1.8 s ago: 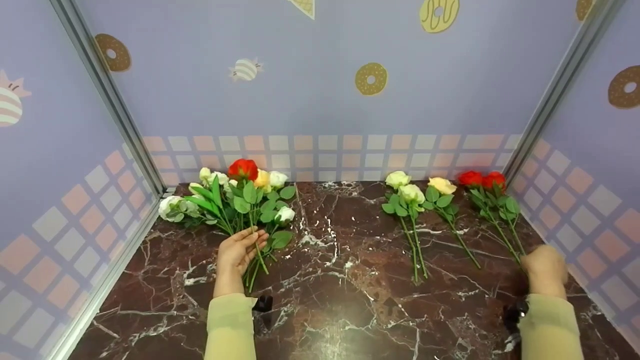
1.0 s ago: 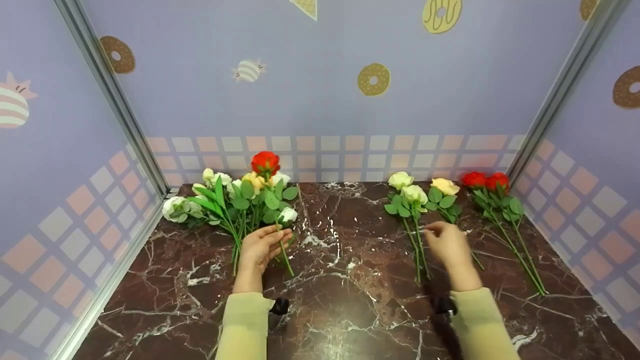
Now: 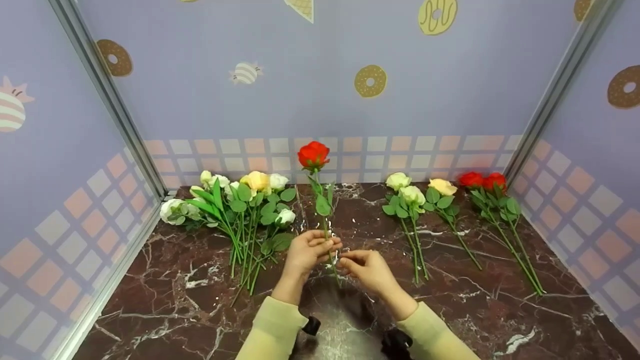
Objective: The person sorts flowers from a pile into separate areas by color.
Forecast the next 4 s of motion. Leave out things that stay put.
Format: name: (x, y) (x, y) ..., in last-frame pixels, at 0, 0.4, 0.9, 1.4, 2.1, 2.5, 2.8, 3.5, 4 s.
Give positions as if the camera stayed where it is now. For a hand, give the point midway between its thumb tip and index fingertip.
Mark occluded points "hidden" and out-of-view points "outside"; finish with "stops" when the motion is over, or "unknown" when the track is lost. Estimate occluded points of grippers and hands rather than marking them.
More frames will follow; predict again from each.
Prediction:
red rose: (323, 201) (326, 203) (326, 205) (332, 202) (359, 187) (398, 170) (436, 165) (471, 172) (490, 182)
left hand: (329, 234) (333, 236) (326, 232) (291, 223) (253, 231) (253, 249) (259, 261) (257, 257) (268, 254)
right hand: (336, 255) (331, 265) (335, 263) (342, 259) (363, 242) (393, 224) (421, 215) (450, 215) (474, 226)

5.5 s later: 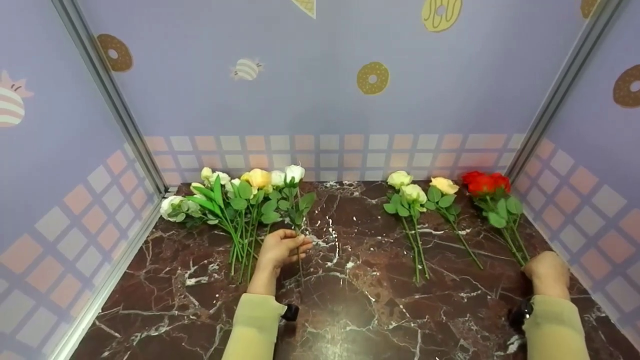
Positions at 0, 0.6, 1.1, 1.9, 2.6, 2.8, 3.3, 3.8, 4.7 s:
small white rosebud: (297, 213) (299, 214) (298, 215) (303, 214) (309, 210) (310, 211) (329, 205) (357, 207) (357, 223)
left hand: (300, 232) (302, 232) (303, 231) (307, 232) (315, 231) (317, 230) (301, 225) (252, 226) (252, 241)
right hand: (527, 268) (522, 267) (517, 258) (394, 222) (320, 254) (319, 260) (333, 250) (355, 243) (362, 253)

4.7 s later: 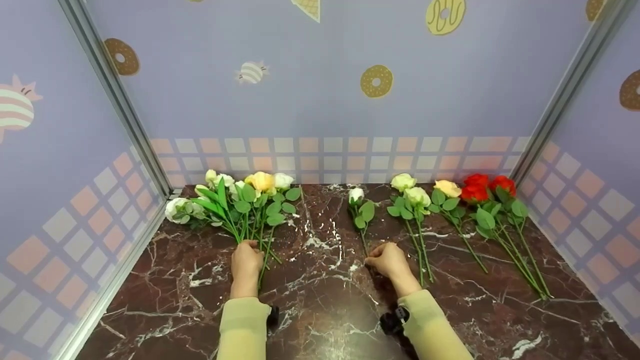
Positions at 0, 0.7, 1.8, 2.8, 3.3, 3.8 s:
pale yellow rose: (260, 220) (263, 221) (278, 201) (312, 195) (315, 198) (320, 195)
left hand: (255, 243) (257, 248) (277, 227) (324, 230) (325, 230) (321, 227)
right hand: (365, 256) (366, 258) (364, 247) (325, 257) (325, 259) (329, 256)

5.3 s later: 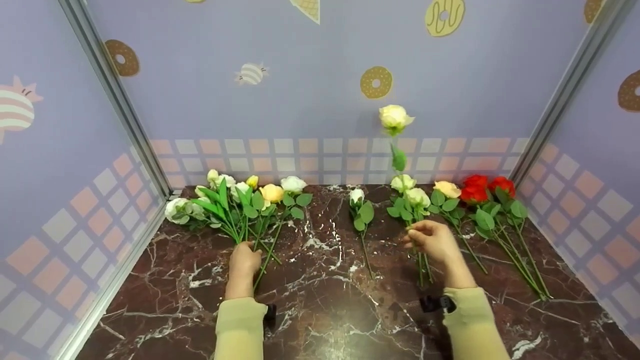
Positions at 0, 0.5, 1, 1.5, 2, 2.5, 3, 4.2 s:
pale yellow rose: (401, 177) (442, 186) (457, 205) (450, 218) (447, 221) stops
peach-yellow rose: (260, 227) (260, 227) (262, 228) (266, 227) (271, 225) (271, 220) (273, 216) (307, 202)
left hand: (251, 241) (254, 247) (254, 249) (264, 243) (268, 241) (272, 238) (276, 236) (312, 231)
right hand: (405, 227) (442, 232) (464, 246) (463, 257) (466, 261) (467, 261) (445, 248) (335, 246)

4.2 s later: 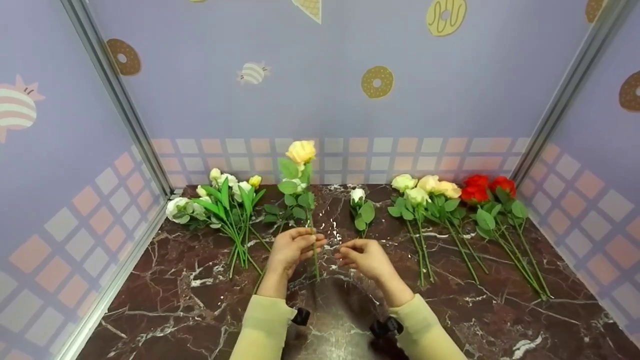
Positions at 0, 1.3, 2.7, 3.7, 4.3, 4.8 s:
peach-yellow rose: (308, 201) (323, 201) (396, 177) (461, 202) (456, 218) (455, 218)
large white rose: (282, 226) (282, 226) (282, 226) (289, 224) (292, 197) (296, 196)
left hand: (312, 231) (321, 231) (264, 258) (283, 243) (292, 228) (296, 227)
right hand: (336, 246) (324, 258) (396, 228) (462, 241) (463, 252) (466, 253)

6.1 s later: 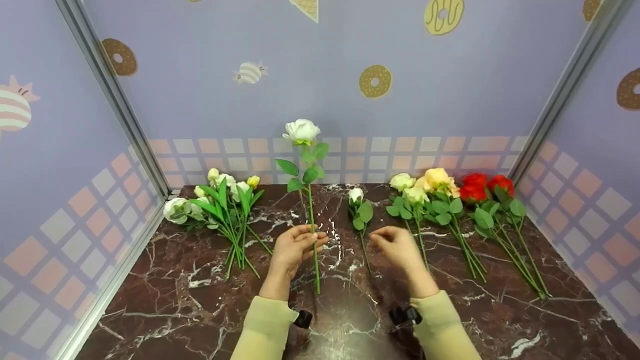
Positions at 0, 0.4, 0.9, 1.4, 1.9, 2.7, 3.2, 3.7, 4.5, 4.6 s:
large white rose: (309, 194) (315, 194) (327, 197) (345, 195) (373, 203) (372, 224) stops
yellow tulip: (246, 216) (246, 216) (246, 216) (246, 216) (246, 216) (246, 216) (246, 216) (248, 216) (266, 207) (269, 205)
left hand: (314, 226) (321, 229) (331, 233) (309, 228) (263, 223) (242, 226) (241, 235) (246, 237) (266, 226) (270, 225)
right hand: (368, 233) (328, 253) (325, 260) (343, 253) (374, 254) (376, 266) (377, 268) (376, 269) (361, 246) (355, 244)

